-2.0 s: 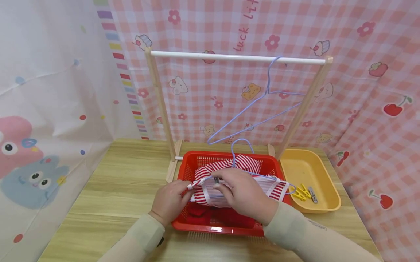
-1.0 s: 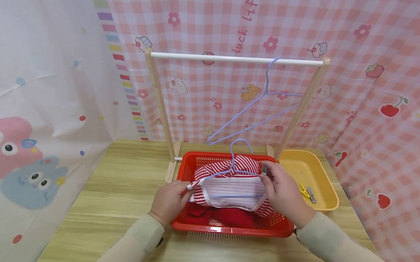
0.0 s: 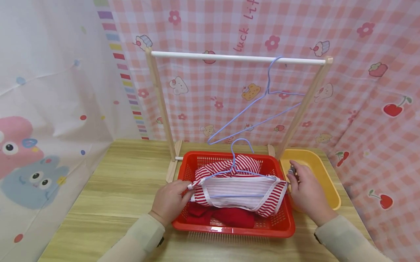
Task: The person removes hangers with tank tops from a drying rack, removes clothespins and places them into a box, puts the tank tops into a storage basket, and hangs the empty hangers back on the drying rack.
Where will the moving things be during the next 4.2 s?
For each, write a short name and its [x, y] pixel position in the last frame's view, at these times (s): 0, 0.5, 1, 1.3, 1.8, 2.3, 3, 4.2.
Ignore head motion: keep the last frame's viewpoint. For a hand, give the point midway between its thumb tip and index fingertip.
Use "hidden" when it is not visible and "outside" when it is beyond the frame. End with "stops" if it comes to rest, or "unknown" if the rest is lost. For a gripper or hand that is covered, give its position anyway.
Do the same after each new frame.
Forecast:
gray clothespin: [291, 171] [298, 173] [299, 176] [298, 179] hidden hidden hidden hidden
right hand: [283, 167] [291, 168] [292, 173] [292, 176] [290, 178] [290, 182] [292, 185] [295, 188]

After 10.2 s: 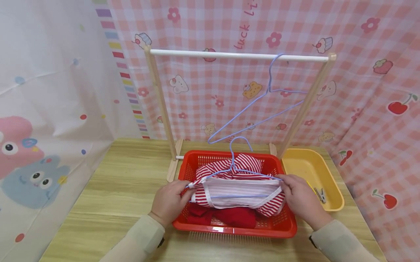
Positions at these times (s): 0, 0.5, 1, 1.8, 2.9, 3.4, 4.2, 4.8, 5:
right hand: [273, 178] [279, 178] [281, 176] [286, 173] stops

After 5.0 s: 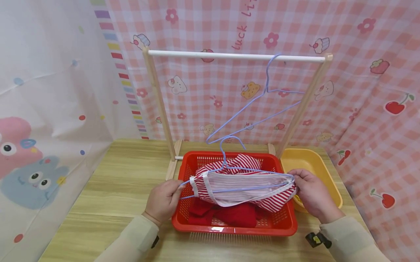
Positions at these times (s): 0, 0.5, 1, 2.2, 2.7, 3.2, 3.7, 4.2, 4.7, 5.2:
light purple wire hanger: [227, 175] [226, 173] [226, 174] [224, 175] [228, 175] [233, 176] [238, 177] [243, 179] [247, 178] [247, 177]
left hand: [185, 183] [185, 183] [185, 183] [182, 184] [186, 183] [190, 181] [195, 181] [200, 182] [202, 183] [204, 183]
right hand: [285, 172] [281, 174] [280, 176] [270, 178] [263, 172] [258, 171] [252, 170] [246, 170] [240, 170] [240, 170]

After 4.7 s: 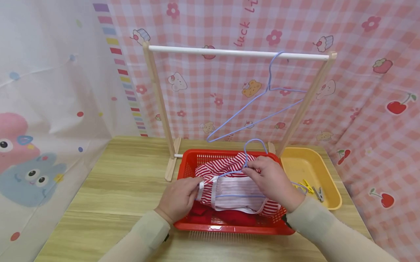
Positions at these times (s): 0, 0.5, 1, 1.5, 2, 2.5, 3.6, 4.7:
light purple wire hanger: [247, 177] [248, 176] [248, 174] [252, 172] [259, 169] [264, 168] [275, 165] [282, 164]
right hand: [241, 169] [241, 169] [242, 168] [246, 165] [253, 162] [256, 160] [268, 158] [274, 156]

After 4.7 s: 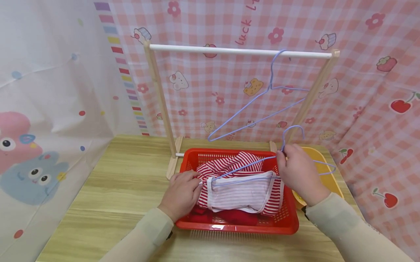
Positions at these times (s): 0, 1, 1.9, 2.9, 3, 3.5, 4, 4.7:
light purple wire hanger: [283, 163] [284, 161] [267, 154] [252, 143] [250, 142] [247, 134] [255, 119] [269, 103]
right hand: [275, 155] [275, 153] [261, 147] [247, 136] [246, 135] [243, 129] [249, 115] [260, 96]

